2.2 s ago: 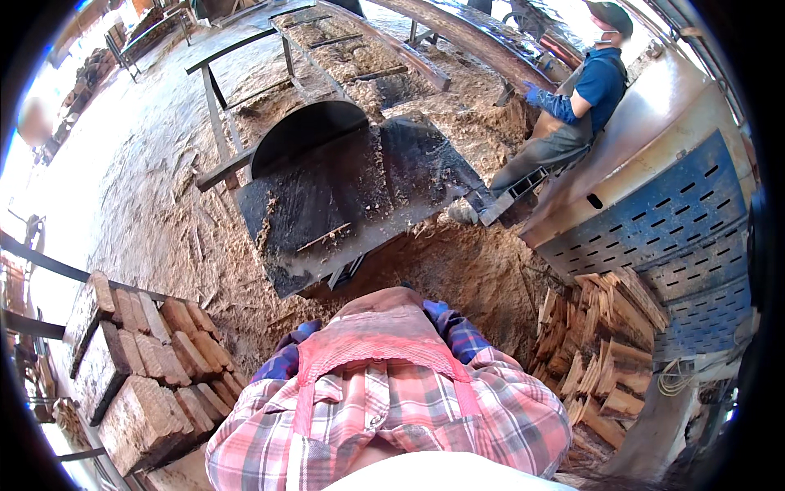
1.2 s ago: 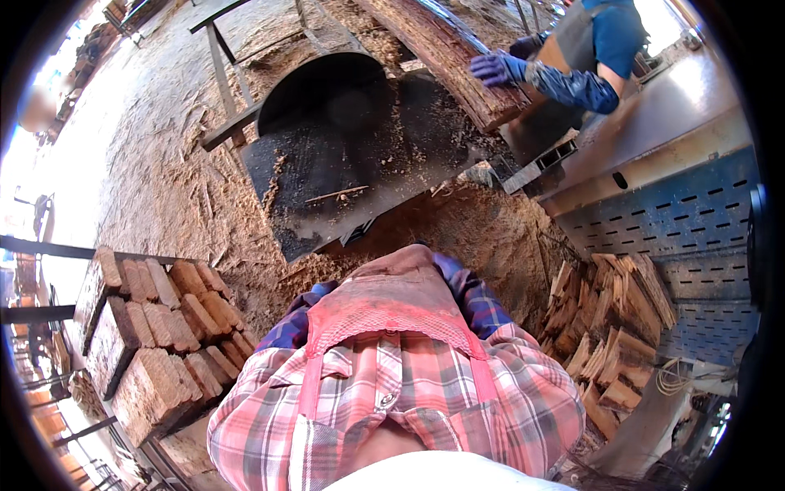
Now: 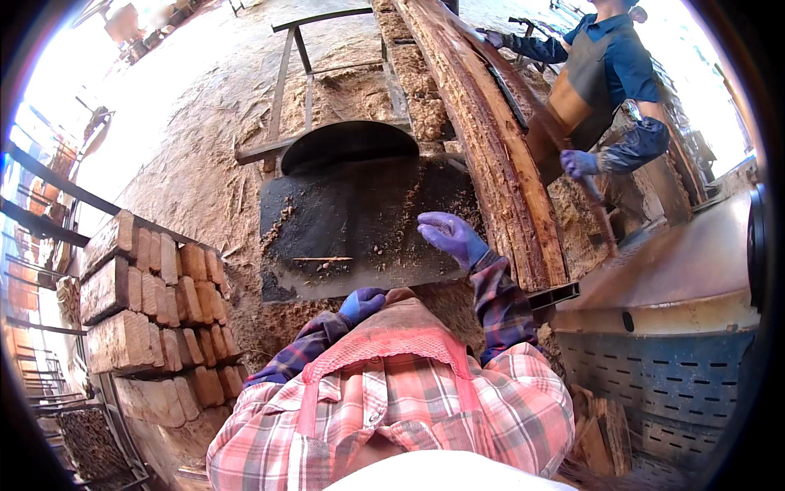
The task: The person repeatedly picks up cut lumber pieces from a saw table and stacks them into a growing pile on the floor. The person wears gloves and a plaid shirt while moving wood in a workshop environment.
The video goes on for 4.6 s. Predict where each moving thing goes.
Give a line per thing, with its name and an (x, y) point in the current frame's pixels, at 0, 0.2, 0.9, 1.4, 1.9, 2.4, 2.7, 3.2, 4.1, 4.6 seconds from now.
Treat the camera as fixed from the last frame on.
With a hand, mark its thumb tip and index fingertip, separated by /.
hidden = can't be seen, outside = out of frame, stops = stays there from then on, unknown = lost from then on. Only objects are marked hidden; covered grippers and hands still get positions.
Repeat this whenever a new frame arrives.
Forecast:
reddish bark-covered slab: (513, 203) (513, 203) (513, 203) (513, 203) (513, 203) (518, 212) (497, 220) (443, 216) (311, 257) (436, 442)
sawdust-covered cut board: hidden hidden hidden hidden hidden hidden (464, 206) (398, 209) (269, 266) (267, 262)
left hand: (382, 298)/(386, 298) (367, 304)/(370, 306) (358, 323)/(357, 328) (345, 325)/(348, 328) (348, 320)/(352, 320) (425, 272)/(423, 263) (487, 257)/(457, 236) (440, 274)/(403, 246) (321, 320)/(306, 297) (439, 410)/(451, 415)
right hand: (427, 232)/(421, 221) (396, 249)/(392, 238) (374, 288)/(373, 274) (345, 297)/(344, 283) (354, 282)/(354, 269) (549, 197)/(547, 185) (518, 193)/(512, 189) (463, 199)/(463, 199) (324, 259)/(325, 257) (443, 469)/(452, 455)

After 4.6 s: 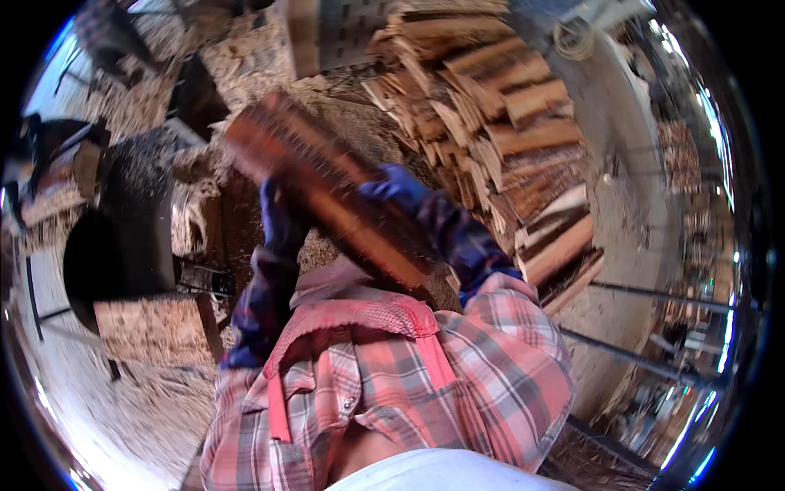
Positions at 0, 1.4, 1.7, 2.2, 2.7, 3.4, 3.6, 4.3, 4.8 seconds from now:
reddish bark-covered slab: hidden (141, 178) (138, 214) (158, 231) (390, 101) hidden hidden hidden hidden
sawdust-covered cut board: hidden (120, 228) (116, 266) (134, 284) (134, 284) (136, 280) (131, 285) (157, 357) (154, 364)
bark-edged offcut slab: hidden hidden hidden hidden hidden hidden hidden (47, 227) (114, 182)
sawdust-covered cut board: hidden hidden hidden hidden hidden hidden hidden (57, 245) (121, 209)
left hand: (271, 183)/(291, 170) (163, 225)/(159, 231) (173, 242)/(164, 257) (215, 251)/(205, 257) (300, 61)/(345, 61) (131, 297)/(131, 303) (117, 313)/(123, 300) (107, 366)/(101, 377) (152, 183)/(145, 216)
right hand: (365, 185)/(359, 174) (166, 132)/(162, 134) (149, 181)/(154, 177) (175, 183)/(172, 196) (449, 139)/(439, 121) (202, 215)/(188, 238) (175, 219)/(170, 252) (49, 198)/(64, 210) (127, 147)/(135, 161)

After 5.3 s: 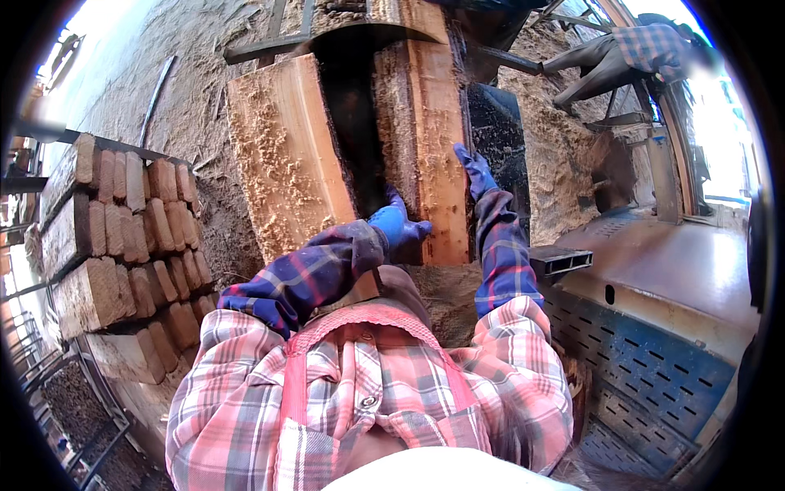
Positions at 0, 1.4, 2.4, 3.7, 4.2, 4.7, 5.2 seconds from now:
sawdust-covered cut board: (288, 160) (288, 160) (277, 270) hidden hidden hidden (128, 196)
sawdust-covered cut board: (392, 135) (384, 115) (384, 115) (412, 7) outside outside (381, 5)
wide pale cut board: hidden hidden hidden (475, 0) outside (481, 10) outside
left hand: (427, 227)/(388, 194) (279, 272)/(290, 272) (257, 313)/(259, 304) (393, 36)/(394, 45) (371, 3)/(358, 5) (461, 25)/(462, 32) outside
right hand: (456, 150)/(456, 148) (468, 346)/(475, 335) (261, 211)/(259, 216) (480, 43)/(473, 48) (489, 28)/(481, 31) (510, 70)/(488, 71) outside

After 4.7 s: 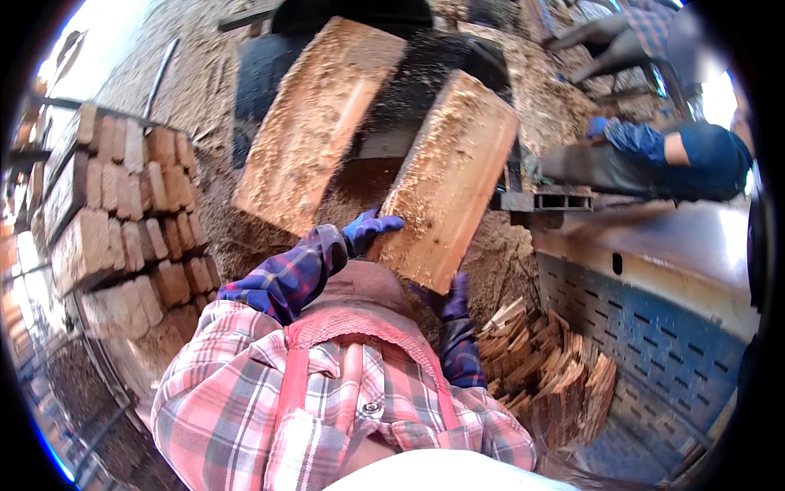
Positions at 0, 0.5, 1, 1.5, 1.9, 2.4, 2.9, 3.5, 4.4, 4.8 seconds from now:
sawdust-covered cut board: (319, 125) (302, 164) (289, 199) (249, 139) (112, 255) (151, 297) hidden hidden hidden hidden
wide pale cut board: (448, 182) (331, 118) (312, 108) (303, 138) (174, 203) (123, 313) (123, 313) hidden hidden hidden
left hand: (400, 222)/(409, 216) (220, 164)/(226, 156) (240, 179)/(264, 161) (228, 256)/(241, 234) (218, 353)/(211, 324) (202, 303)/(206, 284) (229, 206)/(239, 206) (394, 87)/(392, 96) (322, 122)/(321, 124) (348, 100)/(348, 103)
right hand: (463, 269)/(439, 255) (412, 108)/(403, 101) (375, 106)/(378, 97) (368, 77)/(357, 96) (128, 115)/(131, 140) (149, 264)/(143, 264) (302, 135)/(301, 134) (474, 125)/(472, 132) (438, 107)/(439, 114) (463, 120)/(465, 128)

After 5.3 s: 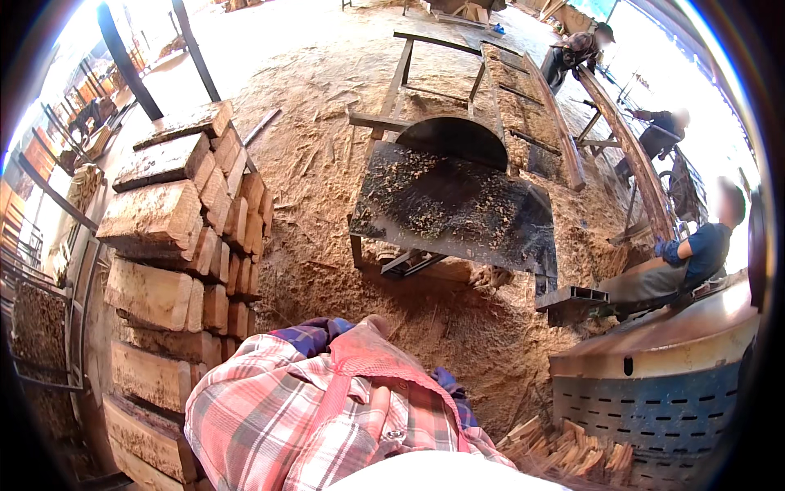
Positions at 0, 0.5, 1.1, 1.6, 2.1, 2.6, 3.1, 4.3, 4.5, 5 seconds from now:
bark-edged offcut slab: hidden hidden hidden hidden (565, 199) (570, 216) (569, 238) (486, 209) (436, 201) (450, 302)
narrow pale cut board: hidden hidden hidden hidden hidden (547, 245) (543, 249) (454, 202) (406, 187) (396, 196)
left hand: (358, 339)/(357, 336) (350, 338)/(350, 336) (342, 336)/(342, 334) (335, 333)/(335, 331) (340, 325)/(341, 323) (443, 264)/(443, 266) (513, 258)/(508, 259) (480, 255)/(452, 235) (413, 242)/(400, 227) (419, 272)/(432, 293)
right hand: (431, 371)/(433, 374) (427, 375)/(428, 378) (420, 374)/(418, 379) (405, 378)/(410, 375) (443, 332)/(439, 333) (567, 222)/(573, 219) (587, 233)/(581, 231) (502, 210)/(498, 210) (450, 204)/(448, 205) (466, 332)/(465, 332)

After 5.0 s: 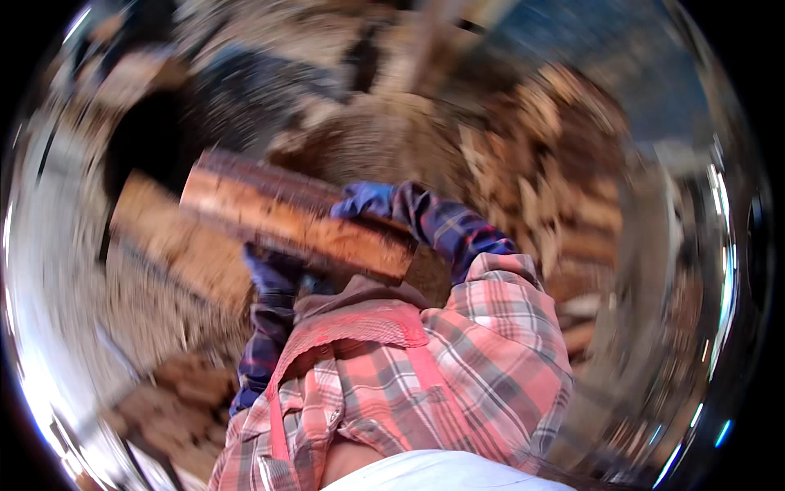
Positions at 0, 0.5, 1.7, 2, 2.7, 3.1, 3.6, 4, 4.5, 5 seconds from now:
bark-edged offcut slab: (298, 215) (602, 190) hidden hidden hidden hidden hidden hidden hidden hidden
bark-edged offcut slab: hidden hidden (283, 41) (259, 59) (220, 125) (210, 131) (285, 171) (542, 150) hidden hidden
narrow pale cut board: hidden hidden (258, 63) (225, 85) (195, 156) (174, 149) (234, 143) (234, 143) (234, 143) (207, 166)
left hand: (257, 240)/(285, 227) (586, 175)/(584, 161) (276, 98)/(276, 102) (302, 86)/(275, 100) (270, 153)/(251, 169) (259, 154)/(246, 159) (259, 207)/(287, 196) (513, 107)/(529, 111) (265, 152)/(246, 153) (201, 176)/(209, 168)
right hand: (337, 212)/(338, 205) (602, 222)/(592, 209) (289, 17)/(293, 28) (271, 37)/(275, 51) (233, 100)/(234, 106) (217, 113)/(223, 116) (303, 156)/(302, 144) (551, 178)/(550, 167) (403, 135)/(394, 148) (265, 132)/(252, 159)

